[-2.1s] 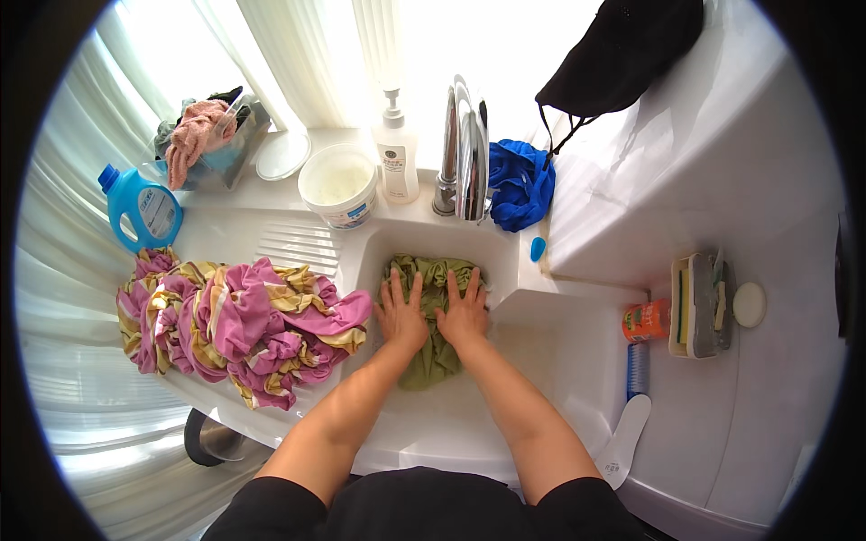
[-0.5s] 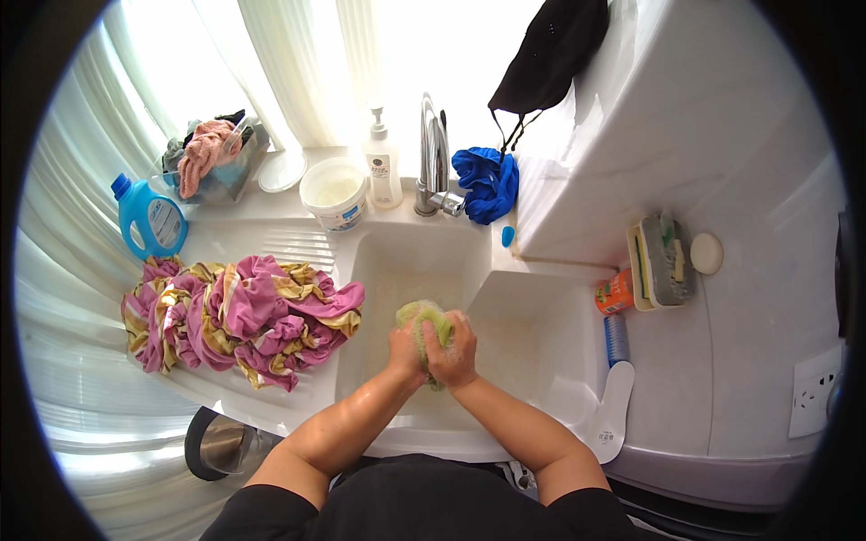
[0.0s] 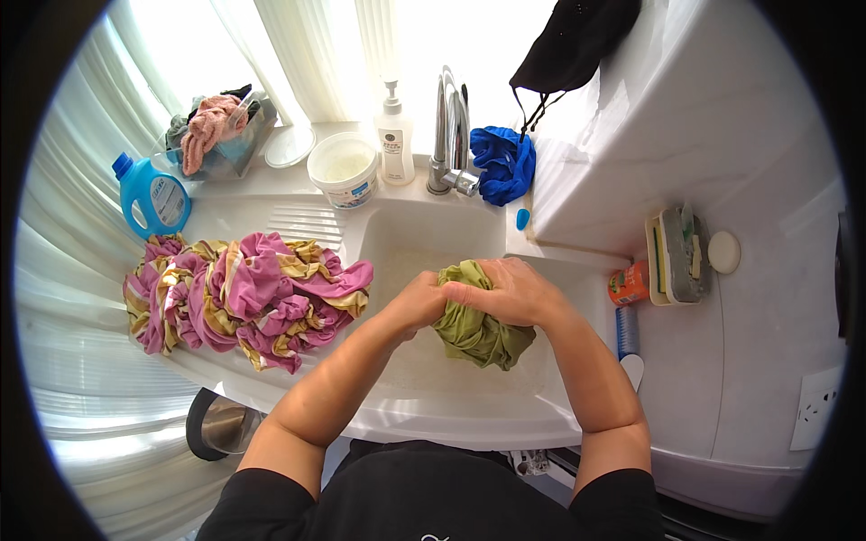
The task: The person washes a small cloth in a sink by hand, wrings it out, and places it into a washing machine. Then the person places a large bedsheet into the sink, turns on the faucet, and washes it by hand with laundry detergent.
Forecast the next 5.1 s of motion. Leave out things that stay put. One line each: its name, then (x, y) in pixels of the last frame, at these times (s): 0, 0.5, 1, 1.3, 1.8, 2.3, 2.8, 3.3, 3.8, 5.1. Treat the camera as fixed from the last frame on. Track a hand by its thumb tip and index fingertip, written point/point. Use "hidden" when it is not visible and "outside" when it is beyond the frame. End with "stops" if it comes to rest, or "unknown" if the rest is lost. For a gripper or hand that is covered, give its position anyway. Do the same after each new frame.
small green cloth: (480, 322) (439, 344) (459, 339) (451, 343) (458, 345) (424, 330) (426, 352) (427, 306) (427, 312) (461, 344)
left hand: (458, 283)/(463, 289) (431, 349)/(434, 306) (424, 366)/(430, 304) (406, 369)/(421, 324) (425, 369)/(442, 339) (409, 287)/(448, 296) (416, 306)/(428, 311) (421, 310)/(419, 282) (412, 318)/(406, 287) (446, 320)/(420, 299)
right hand: (450, 291)/(464, 286) (465, 376)/(459, 345) (492, 340)/(509, 298) (481, 350)/(474, 319) (478, 369)/(484, 325) (403, 359)/(407, 323) (420, 313)/(430, 316) (429, 308)/(439, 282) (434, 300)/(450, 278) (493, 340)/(507, 323)

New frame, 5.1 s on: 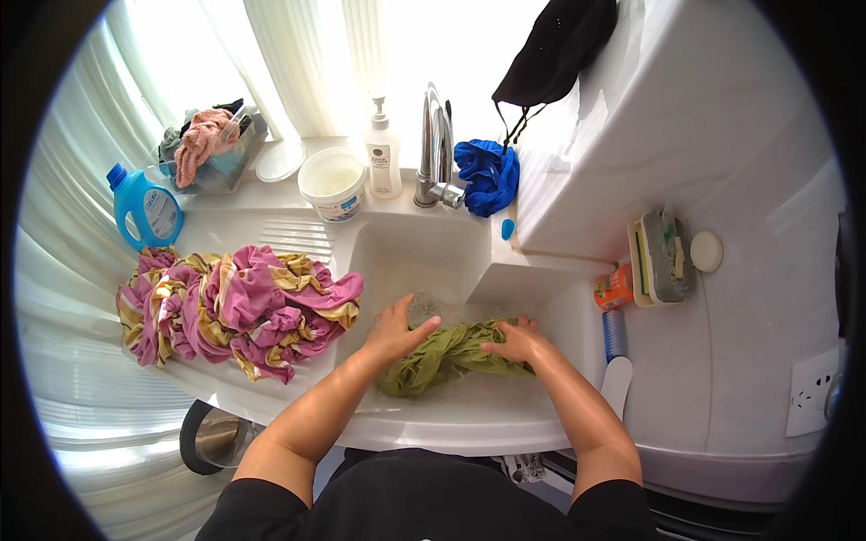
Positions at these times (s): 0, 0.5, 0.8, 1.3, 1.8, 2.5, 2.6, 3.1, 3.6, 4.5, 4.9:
small green cloth: (451, 353) (450, 345) (439, 337) (443, 319) (438, 323) (421, 309) (426, 305) (417, 294) (439, 297) (431, 324) (435, 321)
left hand: (436, 329)/(409, 309) (409, 364)/(416, 335) (409, 329)/(416, 313) (423, 295)/(459, 307) (423, 290)/(421, 291) (412, 303)/(405, 279) (413, 307)/(406, 278) (445, 319)/(423, 273) (420, 281)/(433, 271) (415, 311)/(411, 297) (419, 314)/(418, 298)
right hand: (482, 349)/(496, 332) (463, 372)/(459, 340) (453, 355)/(453, 330) (432, 331)/(449, 321) (435, 290)/(431, 291) (425, 312)/(429, 273) (429, 316)/(447, 280) (425, 302)/(421, 229) (477, 301)/(443, 295) (459, 304)/(441, 298) (447, 295)/(434, 296)

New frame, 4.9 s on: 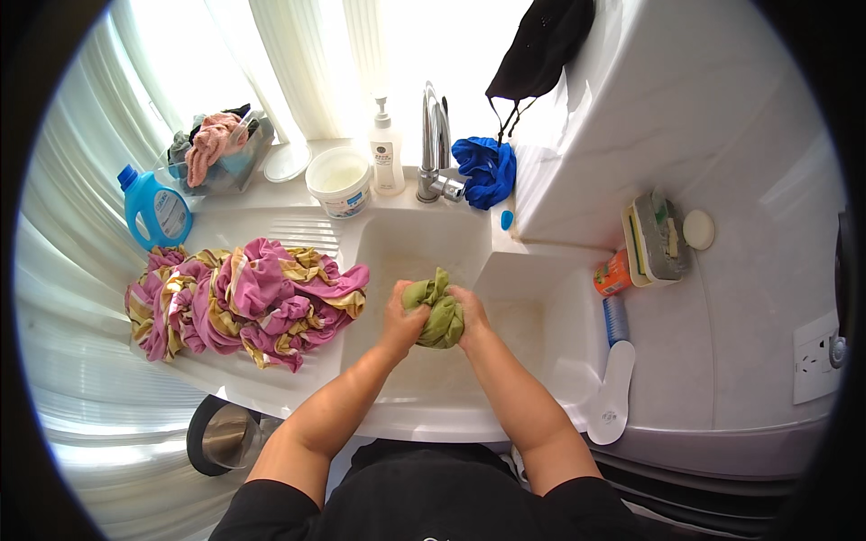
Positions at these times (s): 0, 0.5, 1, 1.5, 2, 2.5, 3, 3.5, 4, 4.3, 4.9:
small green cloth: (437, 311) (442, 302) (441, 310) (434, 303) (432, 292) (427, 314) (425, 312) (370, 354) (245, 451) (218, 474) (282, 456)
left hand: (422, 304)/(420, 289) (433, 304)/(431, 289) (432, 319)/(430, 296) (393, 273)/(428, 280) (428, 282)/(421, 275) (425, 302)/(416, 300) (403, 305)/(408, 295) (337, 343)/(352, 330) (217, 441)/(234, 423) (216, 470)/(237, 467) (274, 454)/(282, 449)
right hand: (449, 286)/(436, 288) (458, 277)/(445, 279) (459, 275)/(437, 284) (432, 306)/(450, 286) (451, 277)/(446, 277) (442, 297)/(437, 301) (459, 287)/(420, 293) (403, 336)/(391, 327) (287, 489)/(263, 476) (234, 509)/(216, 506) (303, 465)/(300, 461)

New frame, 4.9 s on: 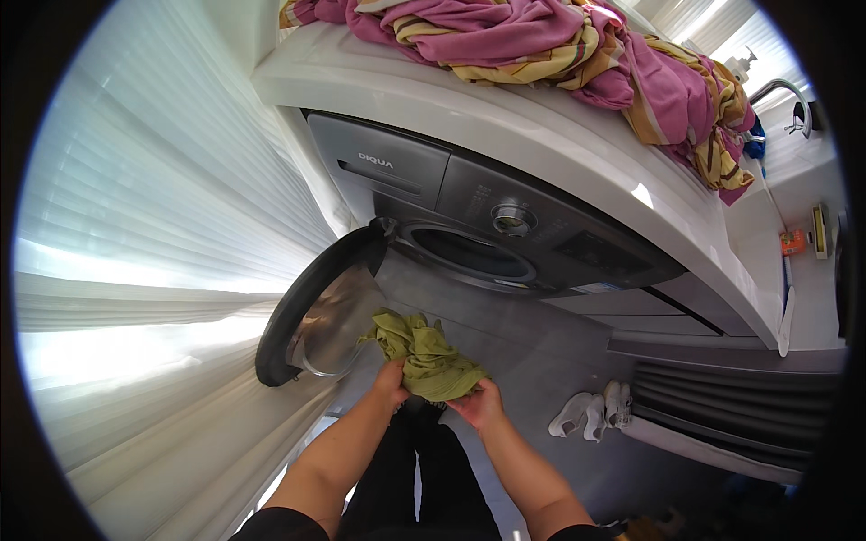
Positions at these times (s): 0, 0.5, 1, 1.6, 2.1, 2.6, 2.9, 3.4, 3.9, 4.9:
pink and yellow striped bedsheet: (555, 47) (555, 47) (555, 47) (555, 47) (610, 90) (689, 177) (661, 193) (652, 180) (640, 134) (712, 147)
left hand: (410, 353)/(420, 348) (433, 259)/(438, 257) (463, 307)/(471, 302) (705, 134)/(711, 100) (712, 111)/(716, 86) (735, 197)/(707, 137) (722, 207)/(710, 163) (698, 124)/(703, 112) (734, 234)/(748, 207) (718, 161)/(721, 131)
right hand: (474, 373)/(460, 367) (494, 280)/(487, 274) (555, 300)/(542, 290) (719, 160)/(722, 143) (726, 181)/(729, 151) (775, 249)/(776, 242) (739, 265)/(740, 235) (737, 240)/(731, 228) (706, 273)/(705, 252) (810, 207)/(801, 191)

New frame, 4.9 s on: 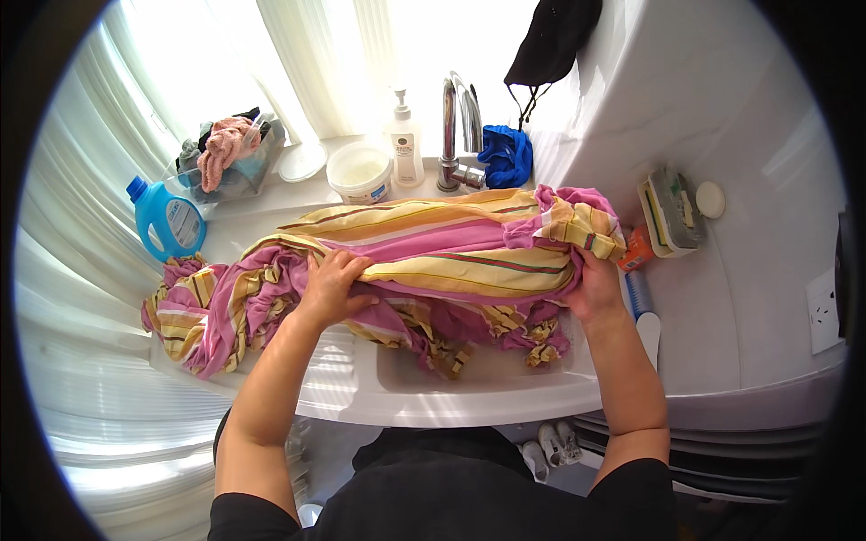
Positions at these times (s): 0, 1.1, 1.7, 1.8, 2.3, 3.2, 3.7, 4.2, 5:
pink and yellow striped bedsheet: (379, 273) (366, 323) (369, 327) (369, 327) (355, 323) (386, 308) (360, 341) (368, 331) (370, 331)
left hand: (369, 298)/(365, 262) (348, 300)/(327, 307) (400, 307)/(389, 270) (399, 307)/(389, 270) (478, 280)/(479, 242) (418, 253)/(408, 225) (425, 320)/(415, 291) (441, 304)/(427, 276) (434, 332)/(430, 302)
right hand: (578, 230)/(559, 213) (481, 297)/(493, 285) (498, 195)/(491, 188) (484, 195)/(478, 187) (489, 201)/(488, 187) (490, 262)/(492, 251) (434, 313)/(438, 293) (487, 327)/(490, 317) (450, 288)/(455, 262)

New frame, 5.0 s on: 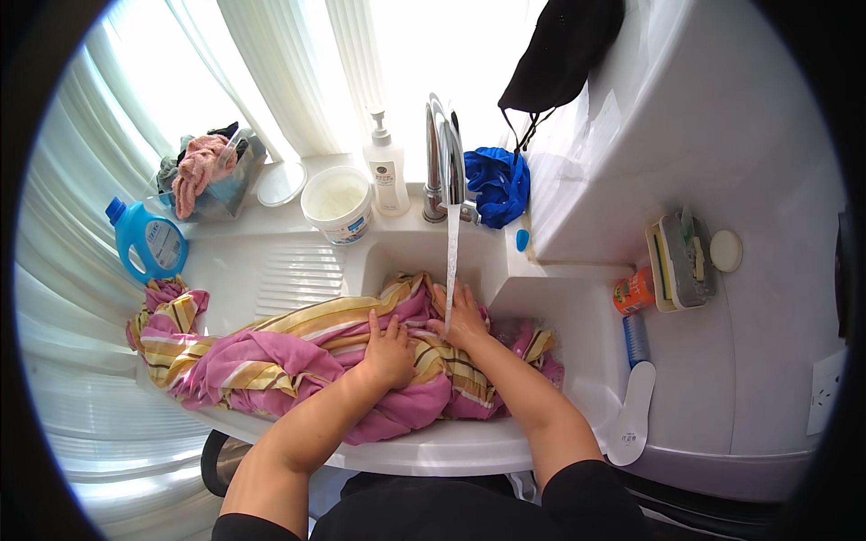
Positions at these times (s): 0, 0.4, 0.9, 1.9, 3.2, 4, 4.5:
pink and yellow striped bedsheet: (349, 361) (343, 370) (333, 370) (345, 370) stops
left hand: (412, 370)/(408, 337) (408, 379)/(403, 349) (416, 340)/(406, 315) (396, 363)/(391, 321) (389, 363)/(378, 314) (390, 360)/(382, 323) (458, 315)/(441, 320)
right hand: (431, 322)/(437, 293) (409, 333)/(415, 312) (449, 364)/(459, 350) (419, 356)/(420, 323) (431, 328)/(432, 294) (430, 345)/(429, 313) (455, 359)/(457, 344)

